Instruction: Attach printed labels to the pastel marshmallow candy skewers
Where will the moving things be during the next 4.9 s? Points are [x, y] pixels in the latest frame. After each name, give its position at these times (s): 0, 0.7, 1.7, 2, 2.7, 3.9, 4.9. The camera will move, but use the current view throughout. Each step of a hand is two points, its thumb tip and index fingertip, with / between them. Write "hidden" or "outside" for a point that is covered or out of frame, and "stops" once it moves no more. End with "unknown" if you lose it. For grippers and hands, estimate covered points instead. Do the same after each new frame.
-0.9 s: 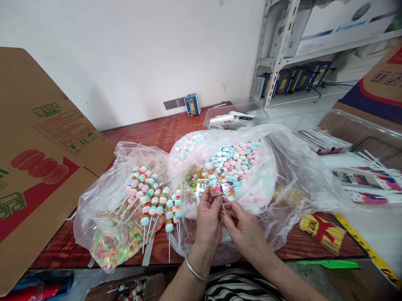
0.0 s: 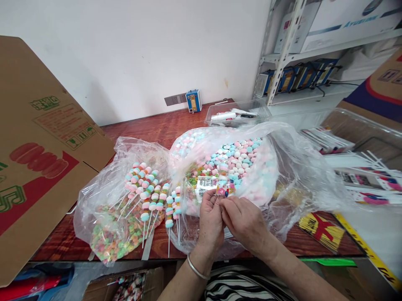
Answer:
marshmallow skewer in a clear printed wrapper: [223, 184] [223, 183] [201, 185] [209, 183] [212, 184] [215, 183] [215, 189]
left hand: [224, 194]/[219, 191] [222, 195]/[216, 194] [212, 184]/[208, 184] [222, 192]/[214, 186] [213, 196]/[217, 193] [218, 201]/[224, 199] [213, 205]/[215, 194]
right hand: [223, 206]/[222, 207] [223, 202]/[222, 206] [225, 224]/[222, 221] [226, 213]/[226, 216] [225, 211]/[224, 207] [227, 204]/[225, 203] [221, 203]/[220, 206]

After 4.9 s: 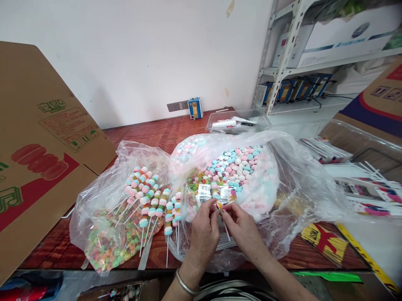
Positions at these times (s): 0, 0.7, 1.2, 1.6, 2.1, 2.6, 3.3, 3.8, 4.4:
marshmallow skewer in a clear printed wrapper: [216, 196] [213, 193] [206, 196] [203, 195] [203, 194] [206, 195] stops
left hand: [214, 212]/[216, 201] [205, 203]/[208, 201] [210, 197]/[214, 197] [205, 194]/[212, 193] [208, 214]/[208, 207] [209, 217]/[213, 212] [211, 206]/[215, 201] [209, 205]/[214, 203] [213, 206]/[213, 197]
right hand: [222, 210]/[220, 213] [217, 206]/[218, 207] [214, 212]/[215, 211] [216, 216]/[215, 210] [217, 218]/[213, 217] [219, 220]/[216, 226] [222, 214]/[218, 222] [219, 215]/[216, 208] [216, 209]/[215, 213]

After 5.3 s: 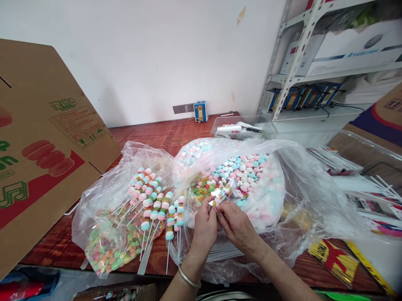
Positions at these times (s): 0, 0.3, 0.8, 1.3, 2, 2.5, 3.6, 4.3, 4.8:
marshmallow skewer in a clear printed wrapper: [219, 195] [218, 195] [224, 200] [222, 200] [211, 198] [222, 204] [218, 205] [219, 204] [236, 203]
left hand: [217, 207]/[217, 197] [213, 207]/[210, 205] [222, 211]/[218, 213] [226, 221]/[226, 221] [220, 214]/[224, 211] [230, 220]/[234, 218] [232, 225]/[233, 223] [230, 218]/[230, 216] [237, 223]/[241, 231]
right hand: [221, 213]/[218, 217] [221, 214]/[217, 218] [218, 229]/[221, 237] [228, 223]/[230, 234] [228, 231]/[230, 244] [231, 232]/[227, 237] [235, 224]/[231, 227] [233, 223]/[231, 215] [231, 218]/[222, 216]

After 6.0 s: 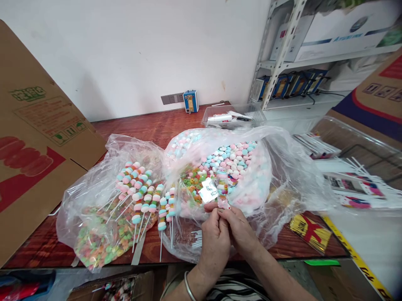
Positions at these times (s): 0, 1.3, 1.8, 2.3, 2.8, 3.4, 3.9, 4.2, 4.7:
marshmallow skewer in a clear printed wrapper: [222, 191] [222, 186] [204, 189] [204, 191] [211, 195] [211, 191] [214, 193] stops
left hand: [224, 214]/[228, 221] [219, 206]/[224, 212] [215, 204]/[222, 199] [216, 207]/[218, 207] [222, 215]/[225, 208] [222, 209]/[221, 206] [218, 207]/[214, 198] [217, 206]/[211, 200] [218, 208]/[209, 198]
right hand: [218, 210]/[207, 207] [223, 200]/[217, 209] [219, 214]/[217, 221] [216, 214]/[215, 222] [225, 215]/[225, 226] [225, 214]/[224, 211] [225, 213]/[220, 215] [223, 215]/[219, 216] [221, 215]/[217, 218]

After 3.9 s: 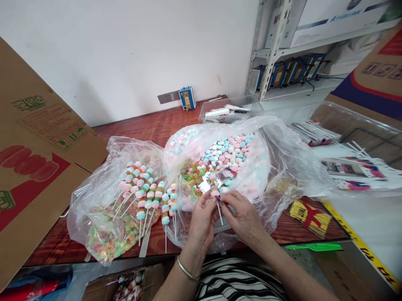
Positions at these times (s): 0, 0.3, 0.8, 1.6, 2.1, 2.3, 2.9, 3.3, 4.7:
marshmallow skewer in a clear printed wrapper: [213, 186] [212, 186] [212, 187] [221, 186] [222, 182] [223, 182] [226, 184] [219, 182] [205, 185]
left hand: [217, 198]/[214, 190] [216, 198]/[211, 193] [217, 199]/[208, 191] [223, 202]/[220, 204] [224, 202]/[221, 206] [225, 202]/[221, 207] [228, 203]/[224, 208] [219, 197]/[220, 200] [215, 196]/[215, 192]
right hand: [224, 204]/[219, 206] [222, 205]/[218, 207] [220, 206]/[217, 209] [217, 199]/[215, 198] [217, 196]/[213, 198] [219, 194]/[213, 198] [223, 188]/[220, 206] [216, 202]/[207, 195] [220, 202]/[218, 206]

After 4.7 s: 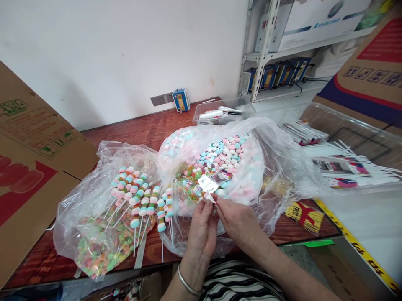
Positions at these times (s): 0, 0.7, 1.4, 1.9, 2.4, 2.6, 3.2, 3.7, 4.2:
marshmallow skewer in a clear printed wrapper: [202, 189] [202, 192] [205, 187] [203, 189] [209, 189] [209, 188] [227, 192] [223, 190] [203, 190]
left hand: [211, 200]/[211, 195] [217, 205]/[221, 206] [216, 198]/[217, 197] [216, 200]/[217, 195] [216, 202]/[217, 197] [218, 202]/[218, 199] [227, 210]/[228, 211] [225, 209]/[228, 217] [212, 200]/[215, 196]
right hand: [216, 205]/[215, 210] [219, 207]/[223, 223] [221, 209]/[219, 211] [221, 205]/[219, 202] [222, 207]/[221, 212] [222, 209]/[222, 213] [224, 217]/[213, 206] [221, 210]/[209, 205] [215, 208]/[213, 200]

